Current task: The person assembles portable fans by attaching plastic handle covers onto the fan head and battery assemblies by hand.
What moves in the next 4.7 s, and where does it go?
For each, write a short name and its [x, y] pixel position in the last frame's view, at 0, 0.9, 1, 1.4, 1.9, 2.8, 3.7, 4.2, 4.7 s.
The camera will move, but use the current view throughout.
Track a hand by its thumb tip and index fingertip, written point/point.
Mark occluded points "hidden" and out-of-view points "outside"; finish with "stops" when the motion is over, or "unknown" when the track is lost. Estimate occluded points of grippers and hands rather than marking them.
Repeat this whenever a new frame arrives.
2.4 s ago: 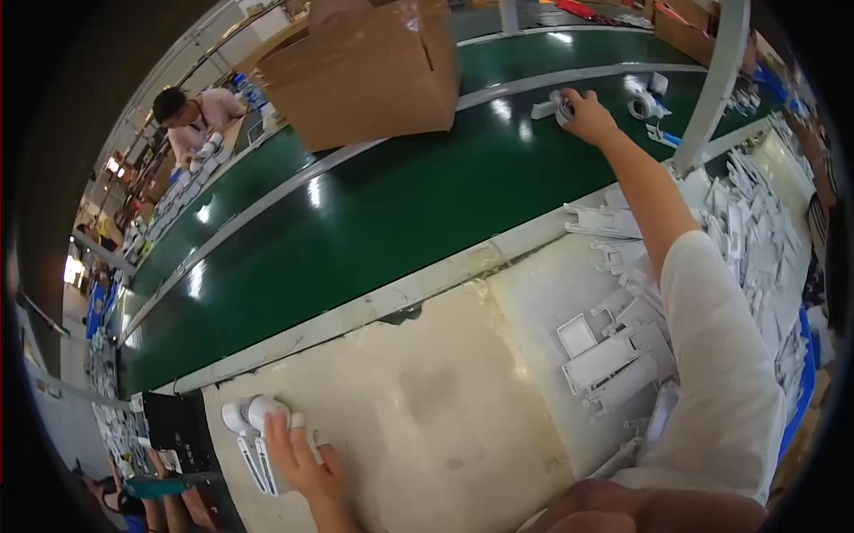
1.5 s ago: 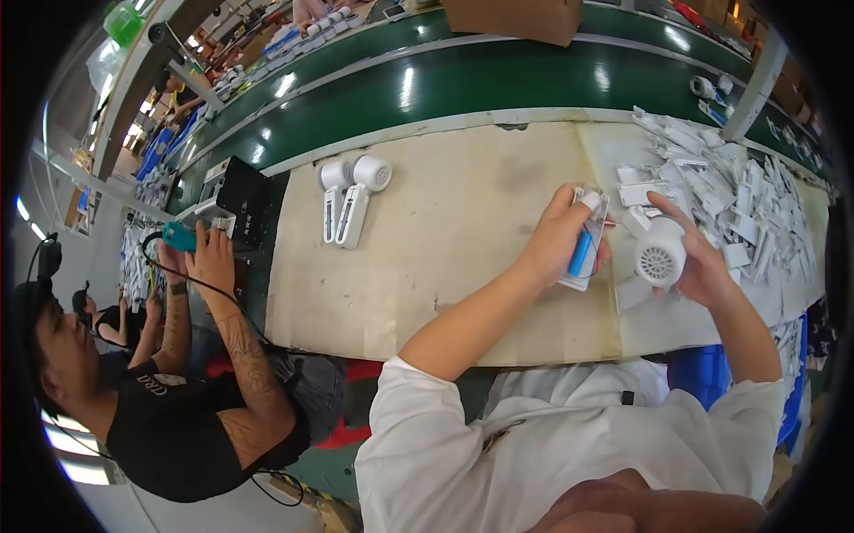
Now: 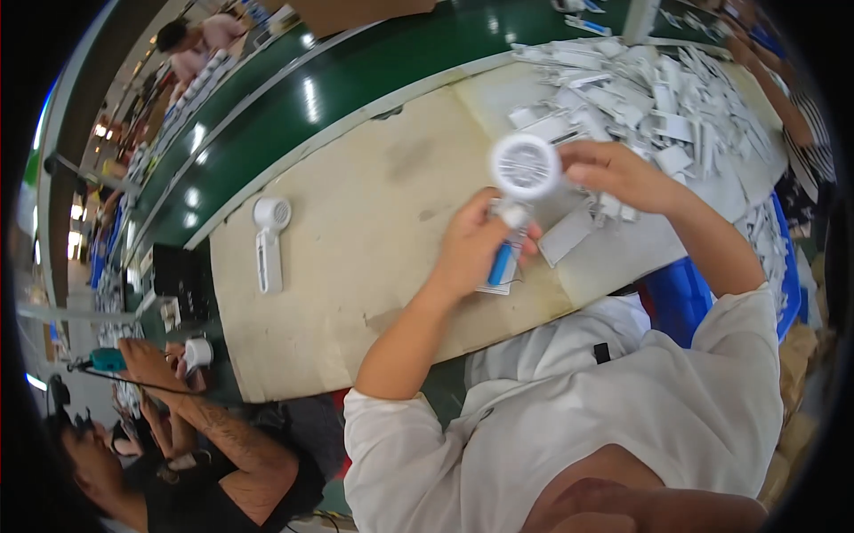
white portable fan: [270, 240] [270, 240] [270, 240] [270, 240] [270, 240] [270, 240] [270, 240] [270, 240] [208, 270]
white fan with blue battery: [515, 207] [475, 176] [480, 178] [481, 181] [490, 205] [487, 190] [439, 193] [284, 232] [226, 279]
white fan with blue battery: [582, 19] [582, 19] [582, 19] [582, 19] [582, 19] [582, 19] [582, 19] [582, 19] [492, 24]
white plastic handle cover: [567, 236] [567, 236] [564, 232] [617, 210] [588, 163] [559, 195] [510, 209] [278, 250] hidden
left hand: [513, 210]/[524, 204] [479, 187]/[474, 155] [489, 191]/[480, 155] [487, 198]/[473, 157] [506, 228]/[482, 183] [491, 198]/[482, 167] [448, 199]/[440, 168] [280, 256]/[268, 242] [226, 285]/[210, 268]
right hand: [575, 194]/[548, 159] [587, 247]/[567, 227] [573, 243]/[560, 208] [600, 243]/[590, 196] [556, 203]/[551, 158] [562, 215]/[546, 153] [511, 235]/[525, 225] [524, 64]/[521, 60] [501, 43]/[510, 32]

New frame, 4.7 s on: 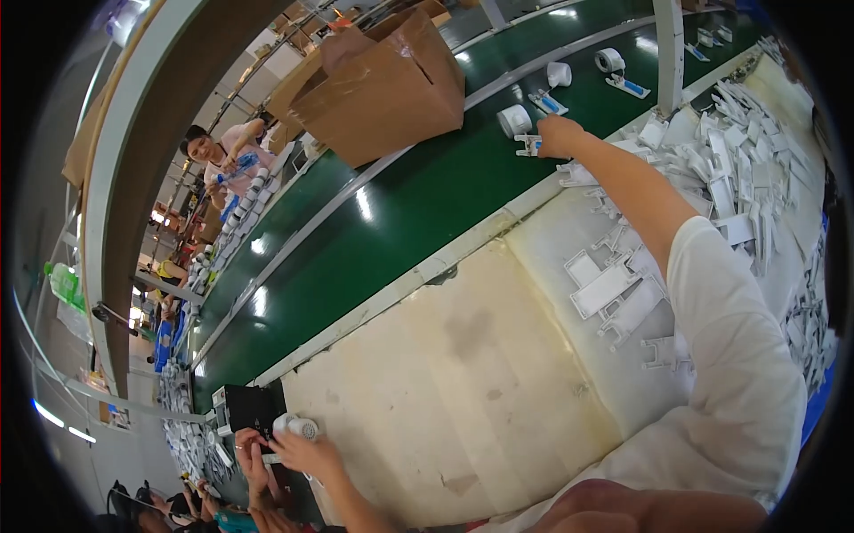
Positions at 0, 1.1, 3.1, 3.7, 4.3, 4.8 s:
white portable fan: [283, 429] [275, 499] stops
white fan with blue battery: [302, 434] [308, 458] stops
white fan with blue battery: [522, 133] outside [473, 460] outside outside [444, 499]
white plastic handle cover: hidden hidden [618, 325] [575, 396] [543, 409] [501, 412]
left hand: [301, 435]/[283, 422] [567, 389]/[582, 384] [472, 375]/[484, 350] [520, 382]/[516, 358] [502, 425]/[492, 391] [445, 421]/[443, 381]
right hand: [536, 153]/[541, 134] [647, 390]/[624, 361] [637, 323]/[603, 316] [581, 409]/[551, 371] [579, 412]/[575, 373] [533, 435]/[541, 401]

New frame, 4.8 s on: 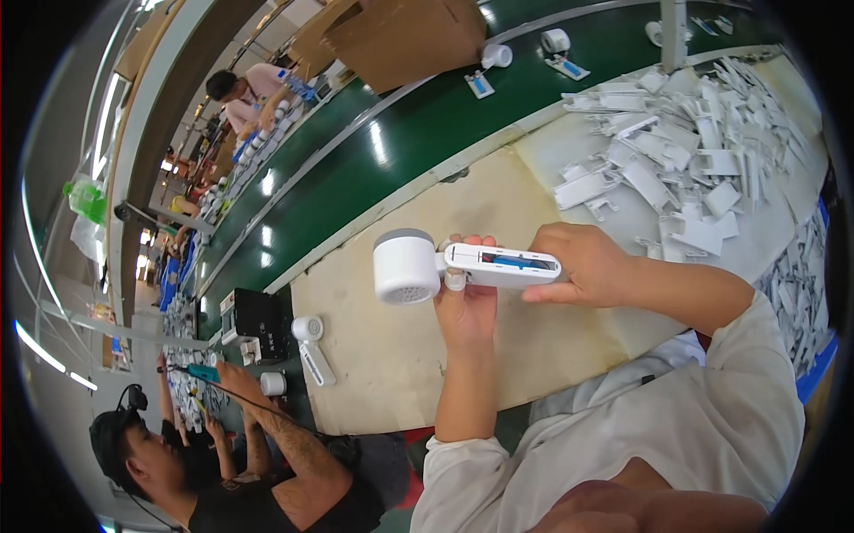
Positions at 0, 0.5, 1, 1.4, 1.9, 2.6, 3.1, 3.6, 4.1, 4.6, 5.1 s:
white fan with blue battery: [454, 265] [463, 283] [484, 288] [484, 292] [481, 284] [495, 304] [510, 296] [510, 283] [379, 282] [314, 328] [314, 330]
white fan with blue battery: [487, 71] [487, 71] [487, 71] [487, 71] [487, 71] [487, 71] [487, 71] [487, 71] [487, 71] [487, 71] [393, 110]
white plastic handle cover: [503, 272] [504, 273] [523, 277] [522, 281] [524, 282] [536, 297] [550, 293] [544, 276] [412, 311] [326, 352] [319, 348]
left hand: [452, 271]/[452, 239] [480, 288]/[470, 250] [503, 294]/[493, 253] [499, 298]/[498, 260] [495, 300]/[494, 262] [486, 307]/[510, 284] [527, 311]/[524, 275] [530, 289]/[518, 252] [385, 280]/[381, 271] [321, 337]/[300, 332] [387, 141]/[372, 148]
right hand: [532, 299]/[540, 270] [545, 276]/[533, 259] [562, 281]/[546, 264] [557, 283]/[546, 270] [569, 295]/[563, 277] [562, 301]/[563, 290] [572, 301]/[574, 286] [570, 291]/[565, 274] [575, 266]/[565, 253] [537, 211]/[530, 207] [606, 216]/[599, 208]

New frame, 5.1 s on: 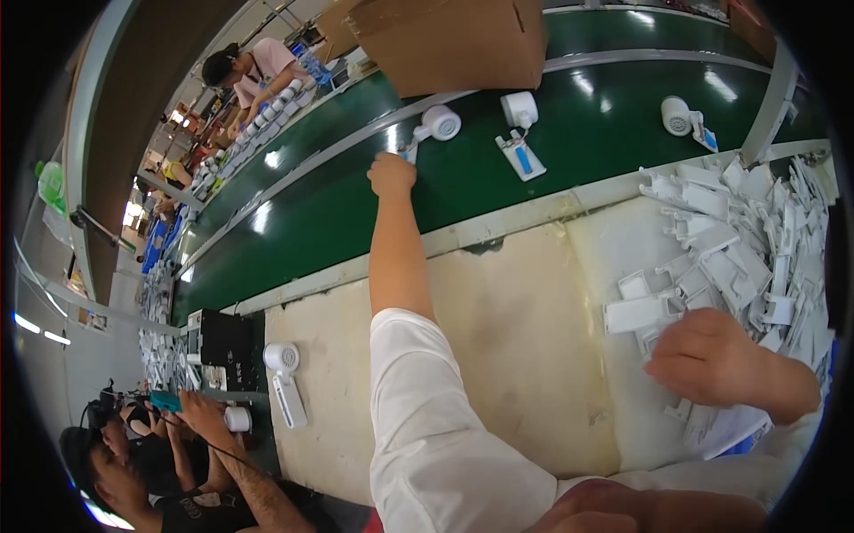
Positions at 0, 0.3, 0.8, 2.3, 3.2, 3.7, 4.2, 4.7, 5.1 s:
white fan with blue battery: [422, 137] [434, 170] [444, 196] [630, 495] outside outside [583, 530] outside [538, 520]
white plastic handle cover: hidden hidden hidden hidden hidden [712, 350] [674, 444] [595, 462] [572, 448]
left hand: [403, 159]/[384, 163] [426, 184]/[416, 184] [473, 181]/[442, 179] [609, 470]/[614, 450] [614, 495]/[612, 472] [590, 437]/[612, 424] [556, 412]/[575, 377] [557, 435]/[557, 411] [530, 445]/[528, 413]
right hand: [664, 378]/[662, 372] [697, 402]/[697, 397] [691, 465]/[693, 460] [663, 462]/[679, 420] [646, 505]/[640, 461] [712, 333]/[693, 338] [638, 429]/[646, 391] [595, 451]/[598, 436] [599, 457]/[607, 418]

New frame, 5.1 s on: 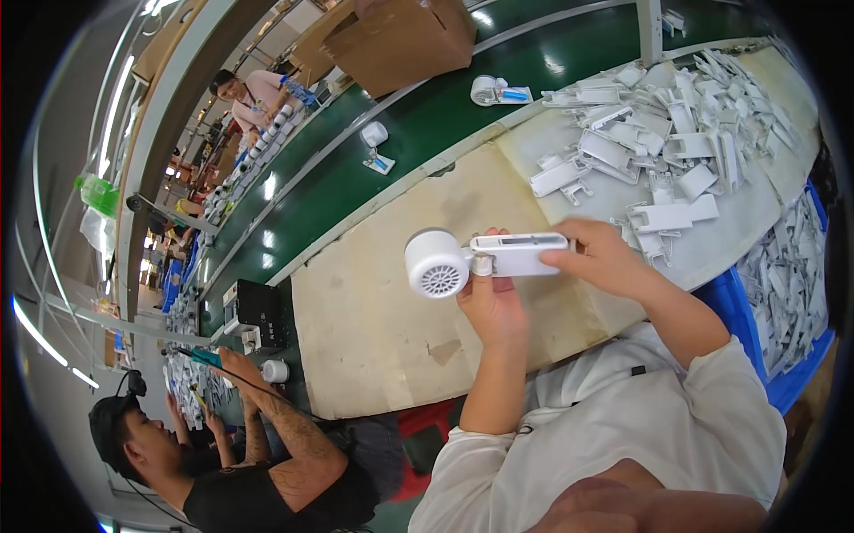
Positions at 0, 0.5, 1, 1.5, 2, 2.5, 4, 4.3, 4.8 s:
white fan with blue battery: [476, 259] [475, 251] [274, 369] stops
white fan with blue battery: [376, 149] [376, 149] [376, 149] [348, 158] [463, 203] [572, 289] [531, 238] [531, 245] [525, 250]
white plastic handle cover: [520, 260] [511, 272] [394, 317] [321, 342] [321, 342] [321, 342] hidden hidden hidden
white plastic handle cover: [660, 219] [660, 219] [660, 219] [660, 219] [660, 219] [660, 219] [647, 197] [567, 252] [567, 280]
left hand: [482, 256]/[476, 236] [481, 254]/[468, 234] [323, 266]/[305, 260] [357, 183]/[353, 188] [435, 198]/[462, 199] [548, 287]/[556, 277] [521, 244]/[531, 230] [528, 253]/[528, 232] [525, 259]/[517, 233]
right hand: [547, 265]/[550, 245] [532, 295]/[542, 275] [552, 292]/[546, 279] [552, 309]/[543, 299] [550, 254]/[543, 190] [632, 277]/[623, 262] [643, 219]/[635, 174] [575, 277]/[562, 225] [575, 295]/[560, 253]

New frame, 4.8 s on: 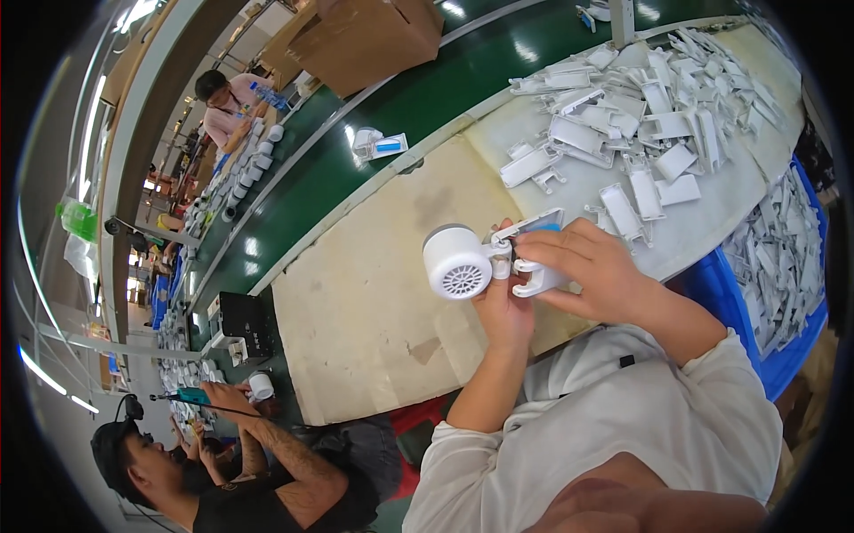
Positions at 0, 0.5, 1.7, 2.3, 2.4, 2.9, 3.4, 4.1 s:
white fan with blue battery: [490, 252] [500, 249] [454, 268] [295, 329] stops
white fan with blue battery: [378, 145] [378, 145] [378, 145] [378, 145] [378, 145] [318, 140] [539, 263] [576, 266]
white plastic handle cover: [539, 278] [538, 278] [514, 277] [315, 339] [301, 343] stops
left hand: [496, 257]/[488, 229] [507, 260]/[496, 230] [469, 271]/[463, 239] [306, 294]/[288, 294] [315, 241]/[306, 247] [326, 171]/[331, 166] [500, 223]/[525, 223] [555, 287]/[554, 269]
right hand: [551, 291]/[530, 249] [561, 286]/[530, 260] [532, 301]/[557, 277] [544, 263]/[537, 252] [540, 268]/[533, 257] [547, 271]/[537, 255] [596, 244]/[543, 228] [621, 238]/[604, 225]

